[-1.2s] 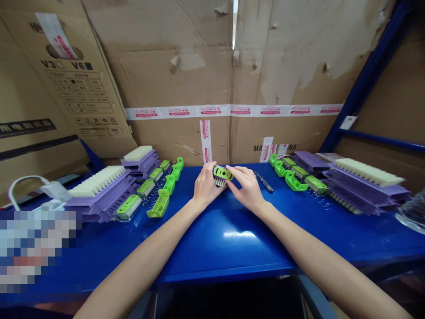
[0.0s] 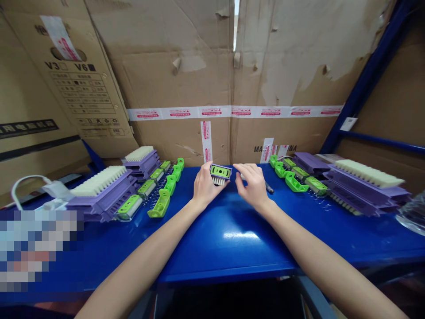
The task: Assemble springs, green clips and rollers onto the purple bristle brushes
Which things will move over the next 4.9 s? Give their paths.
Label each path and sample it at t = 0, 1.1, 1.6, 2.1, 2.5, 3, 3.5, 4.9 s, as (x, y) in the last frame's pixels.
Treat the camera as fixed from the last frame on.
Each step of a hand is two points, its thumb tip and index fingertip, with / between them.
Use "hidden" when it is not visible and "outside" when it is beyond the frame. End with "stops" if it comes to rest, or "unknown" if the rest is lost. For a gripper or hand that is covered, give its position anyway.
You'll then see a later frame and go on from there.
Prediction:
purple bristle brush with green ends: (218, 175) (211, 172) (209, 173) (211, 175) stops
small white roller in green holder: hidden (250, 178) (246, 177) (243, 176) (233, 177) stops
clear plastic roller cover: hidden (242, 173) (245, 183) hidden hidden hidden hidden hidden
left hand: (227, 181)/(212, 161) (218, 177)/(208, 158) (212, 181)/(221, 164) (218, 184)/(227, 169) (222, 186)/(229, 169) (224, 187)/(229, 169) (224, 186)/(228, 168) (227, 186)/(227, 169)
right hand: (237, 175)/(231, 166) (248, 169)/(246, 170) (242, 175)/(245, 170) (242, 168)/(239, 161) (235, 171)/(237, 163) (231, 178)/(235, 162) stops

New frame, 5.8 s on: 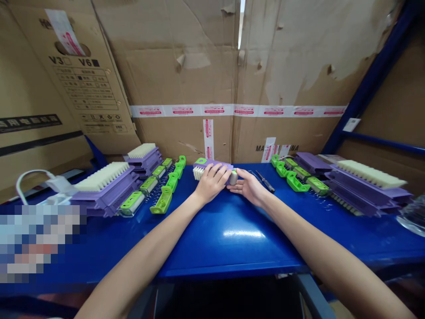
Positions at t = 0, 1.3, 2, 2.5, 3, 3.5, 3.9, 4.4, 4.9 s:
purple bristle brush with green ends: (212, 171) (208, 173) (208, 172) (212, 174) (214, 175) (214, 176) (214, 177) (220, 180) (222, 179)
clear plastic roller cover: hidden (246, 178) (239, 181) (235, 183) (237, 180) (235, 182) (237, 182) (242, 182) (241, 182)
left hand: (226, 182)/(231, 171) (222, 180)/(226, 167) (221, 179)/(225, 166) (226, 183)/(231, 170) (229, 186)/(233, 173) (229, 189)/(235, 177) (228, 189)/(234, 181) (233, 189)/(233, 173) (231, 188)/(225, 172)
right hand: (236, 169)/(233, 170) (250, 160)/(243, 163) (240, 180)/(243, 160) (235, 175)/(243, 157) (234, 178)/(240, 158) (235, 178)/(238, 159) (234, 179)/(238, 160) (239, 171)/(241, 164) (241, 174)/(241, 169)

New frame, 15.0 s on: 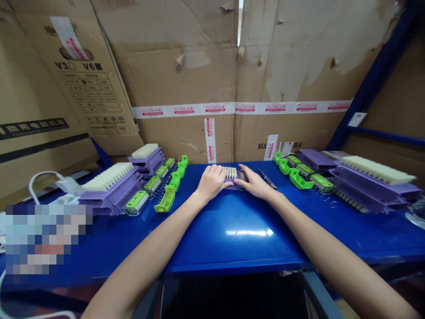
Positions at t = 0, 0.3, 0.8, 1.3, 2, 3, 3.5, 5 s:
clear plastic roller cover: (242, 176) (242, 176) (242, 176) (242, 176) (242, 176) (242, 176) (240, 168) (223, 166)
purple brush body: (318, 159) (318, 159) (318, 159) (318, 159) (318, 159) (318, 159) (318, 159) (309, 155)
left hand: (234, 183)/(224, 175) (234, 184)/(224, 176) (233, 184)/(223, 179) (233, 184)/(224, 179) (233, 184)/(224, 180) (227, 178)/(214, 164) (232, 183)/(221, 165) (243, 191)/(230, 181)
right hand: (234, 180)/(237, 164) (234, 180)/(236, 164) (234, 180)/(236, 164) (234, 180)/(236, 164) (234, 180)/(236, 164) (239, 181)/(239, 164) (253, 168)/(255, 159) (300, 154)/(312, 152)

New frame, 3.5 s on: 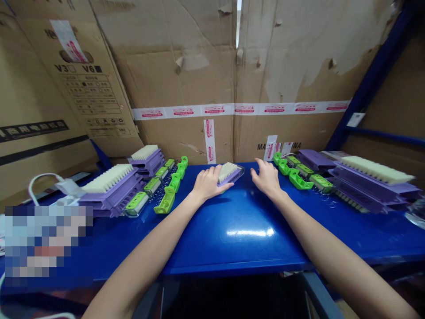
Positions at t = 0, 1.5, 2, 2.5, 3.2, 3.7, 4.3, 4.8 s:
clear plastic roller cover: (240, 168) (222, 167) (222, 167) (222, 167) hidden hidden (216, 168) (216, 169)
purple brush body: (317, 160) (308, 156) hidden hidden (248, 166) (255, 167) stops
left hand: (232, 184)/(220, 166) (242, 192)/(230, 181) (243, 192)/(230, 181) (243, 192)/(230, 180) (240, 190)/(229, 177) (231, 182)/(234, 173) (217, 179)/(214, 178) (217, 179)/(214, 178)
right hand: (252, 169)/(254, 159) (299, 155)/(311, 152) unknown

